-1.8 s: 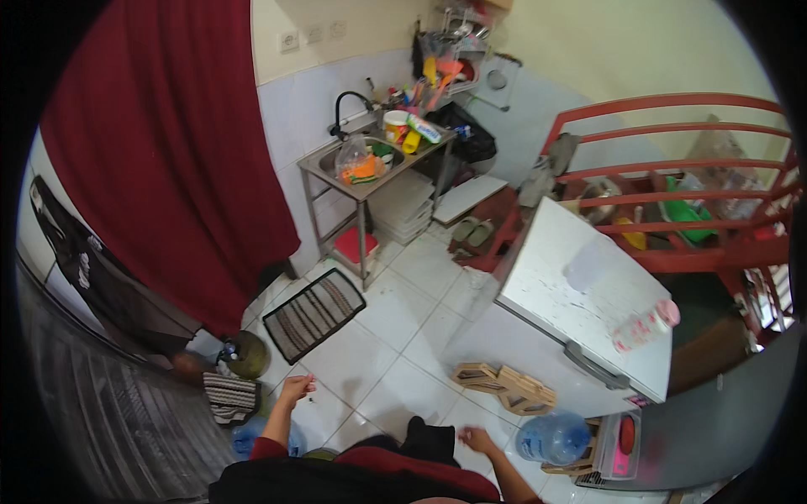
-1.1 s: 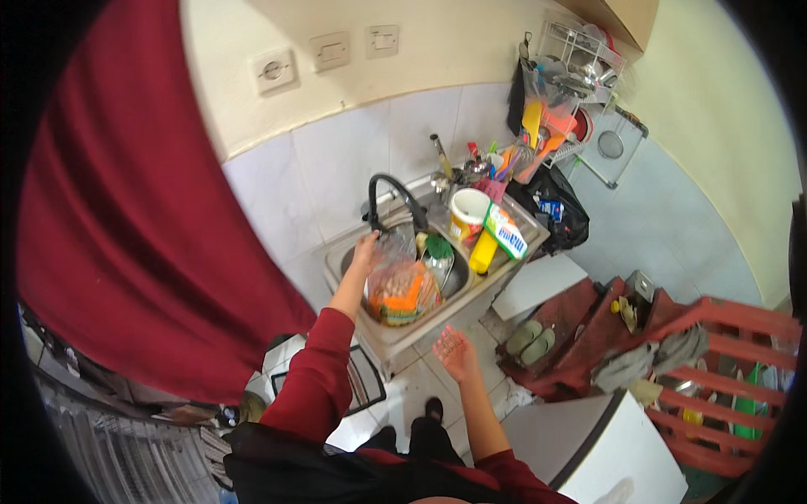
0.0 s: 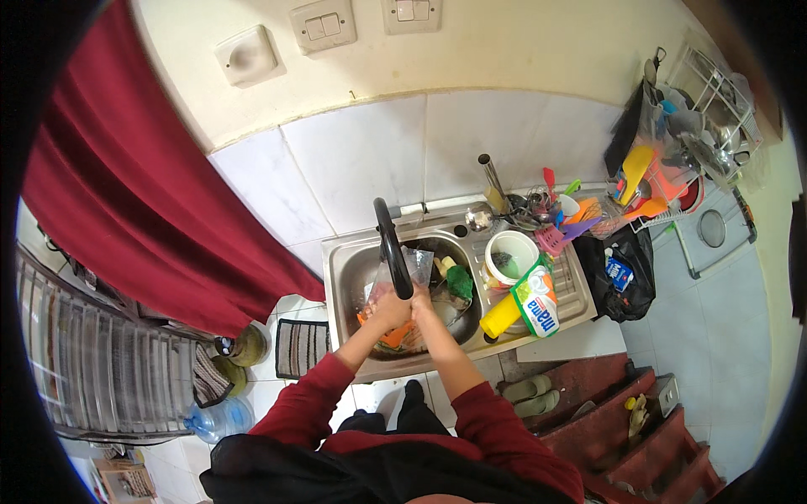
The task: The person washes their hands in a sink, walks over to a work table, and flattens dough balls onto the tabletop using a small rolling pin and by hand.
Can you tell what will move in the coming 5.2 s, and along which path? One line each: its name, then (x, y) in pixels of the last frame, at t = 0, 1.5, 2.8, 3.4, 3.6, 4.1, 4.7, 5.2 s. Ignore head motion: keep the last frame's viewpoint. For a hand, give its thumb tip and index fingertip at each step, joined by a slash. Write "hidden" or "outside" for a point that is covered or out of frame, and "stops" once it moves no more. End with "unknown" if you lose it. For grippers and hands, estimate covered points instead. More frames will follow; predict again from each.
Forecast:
left hand: (411, 300)/(408, 293) (238, 489)/(233, 497) outside outside outside outside outside outside
right hand: (404, 273)/(399, 279) (211, 386)/(219, 389) (190, 487)/(196, 478) (150, 476)/(158, 479) (141, 480)/(147, 480) (135, 494)/(141, 493) outside unknown

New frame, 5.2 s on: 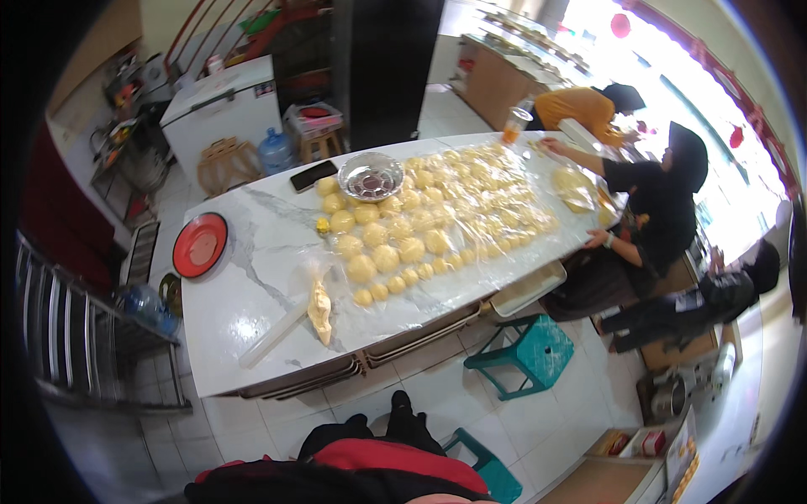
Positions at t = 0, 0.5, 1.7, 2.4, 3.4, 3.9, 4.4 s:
white rolling pin: (274, 335) (274, 335) (274, 335) (296, 319) (283, 324) (271, 323) (237, 332)
piping bag of yellow filling: (319, 306) (319, 306) (319, 306) (288, 223) (293, 233) stops
clear plastic sheet: (435, 224) (435, 224) (435, 224) (435, 224) (442, 236) (434, 242) (440, 226)
left hand: (292, 424)/(307, 433) (308, 442)/(341, 437) (188, 382)/(221, 401) (286, 345)/(285, 325) (266, 299)/(262, 298) (257, 302)/(252, 301) (218, 317)/(223, 309)
right hand: (468, 426)/(453, 425) (470, 394)/(456, 405) (338, 312)/(352, 302) (295, 251)/(301, 223) (574, 231)/(577, 238) (553, 234)/(556, 236) (578, 267)/(577, 251)

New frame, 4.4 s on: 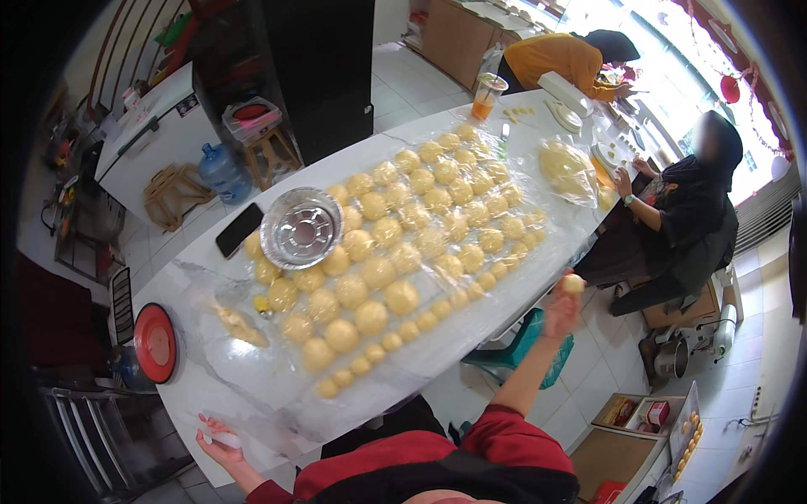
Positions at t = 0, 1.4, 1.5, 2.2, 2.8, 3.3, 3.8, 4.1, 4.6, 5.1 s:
white rolling pin: (222, 438) (172, 438) (174, 439) (175, 436) (243, 413) (230, 400) (161, 426) (140, 468) (142, 444) (143, 430)
small dough ball: (572, 285) (235, 406) (235, 406) (234, 406) (234, 406) (230, 400) (233, 399) (232, 404) (232, 359) (230, 359)
left hand: (200, 425)/(201, 411) (184, 443)/(178, 432) (185, 443)/(180, 433) (191, 444)/(188, 438) (239, 427)/(227, 410) (223, 392)/(203, 373) (178, 451)/(168, 446) (164, 474)/(159, 473) (166, 456)/(162, 450) (174, 435)/(171, 427)
right hand: (581, 301)/(580, 280) (245, 416)/(224, 408) (247, 417)/(228, 410) (216, 383)/(214, 379) (266, 416)/(248, 392) (238, 389)/(228, 362) (241, 392)/(233, 377) (239, 399)/(234, 392) (248, 376)/(240, 354) (420, 292)/(442, 276)

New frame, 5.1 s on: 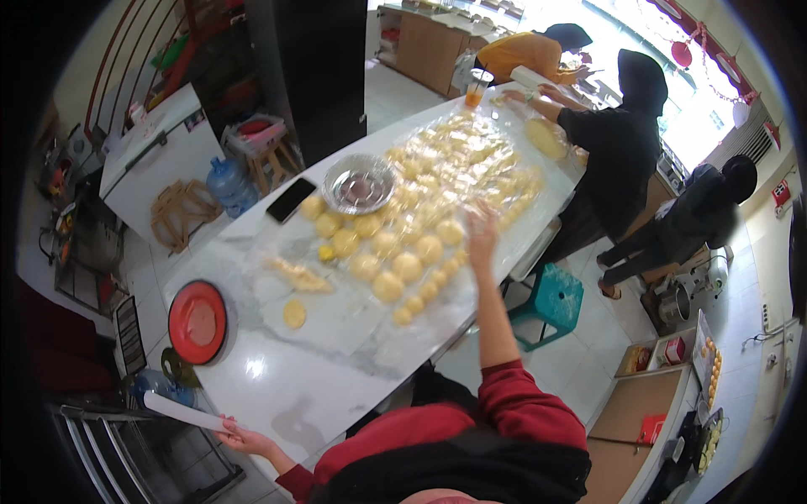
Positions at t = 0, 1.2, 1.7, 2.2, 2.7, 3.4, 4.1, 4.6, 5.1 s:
white rolling pin: (187, 413) (236, 351) (236, 388) (323, 403) (321, 401) (280, 435) (191, 426) (197, 356) (245, 299)
small dough ball: hidden (566, 238) (308, 407) (310, 397) (308, 397) (318, 402) (336, 325) stops
left hand: (226, 417)/(220, 411) (270, 372)/(253, 369) (248, 420)/(233, 413) (311, 411)/(288, 392) (310, 409)/(285, 395) (264, 460)/(253, 458) (215, 444)/(207, 445) (237, 381)/(225, 378) (282, 332)/(270, 329)
right hand: (473, 222)/(486, 209) (569, 242)/(567, 233) (322, 416)/(297, 398) (342, 397)/(328, 370) (333, 399)/(318, 370) (325, 390)/(318, 389) (333, 350)/(338, 312) (532, 235)/(555, 237) (549, 199)/(551, 196)

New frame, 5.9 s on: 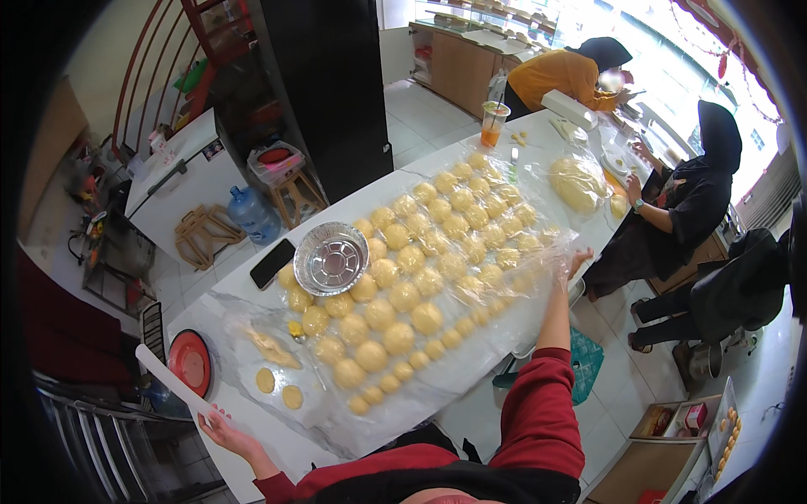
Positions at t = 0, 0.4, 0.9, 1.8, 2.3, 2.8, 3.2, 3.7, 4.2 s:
white rolling pin: (177, 384) (176, 387) (179, 396) (230, 448) (273, 451) (266, 436) (271, 455) (202, 439) (190, 442)
small dough ball: hidden hidden (596, 294) (259, 466) (267, 456) (274, 452) (269, 454) (273, 449) (260, 465)
left hand: (208, 414)/(201, 408) (208, 413)/(204, 407) (208, 425)/(205, 420) (229, 466)/(218, 457) (257, 441)/(237, 423) (246, 429)/(249, 433) (269, 460)/(261, 450) (206, 455)/(196, 449) (196, 456)/(189, 451)
right hand: (566, 241)/(582, 239) (536, 243)/(539, 237) (600, 293)/(595, 285) (273, 462)/(253, 445) (276, 435)/(267, 412) (279, 447)/(275, 430) (282, 450)/(274, 438) (282, 450)/(272, 437) (269, 468)/(266, 462)

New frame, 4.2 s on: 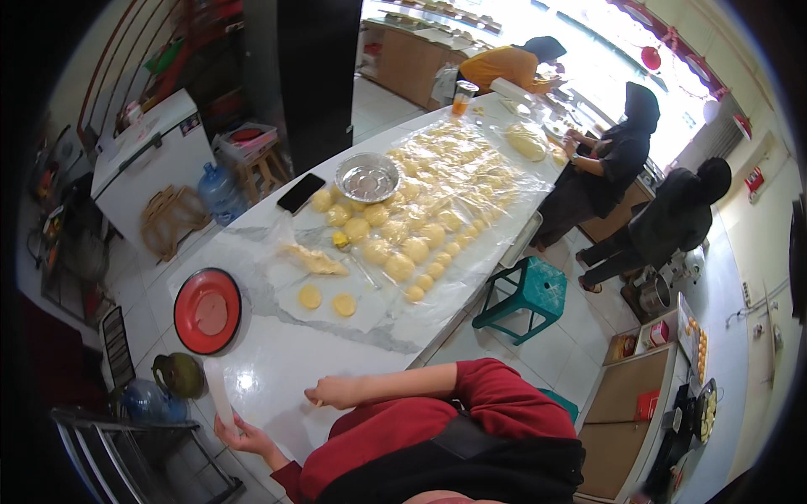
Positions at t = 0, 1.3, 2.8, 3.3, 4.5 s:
white rolling pin: (221, 397) (182, 449) (203, 430) (387, 330) (447, 252)
small dough ball: (315, 399) (373, 314) stops
left hand: (232, 413)/(219, 412) (214, 455)/(208, 451) (230, 442)/(226, 432) (381, 370)/(380, 370) (466, 280)/(467, 291)
right hand: (325, 401)/(319, 397) (354, 241)/(352, 239) (333, 440)/(308, 412) (384, 329)/(376, 335) (534, 204)/(533, 201)

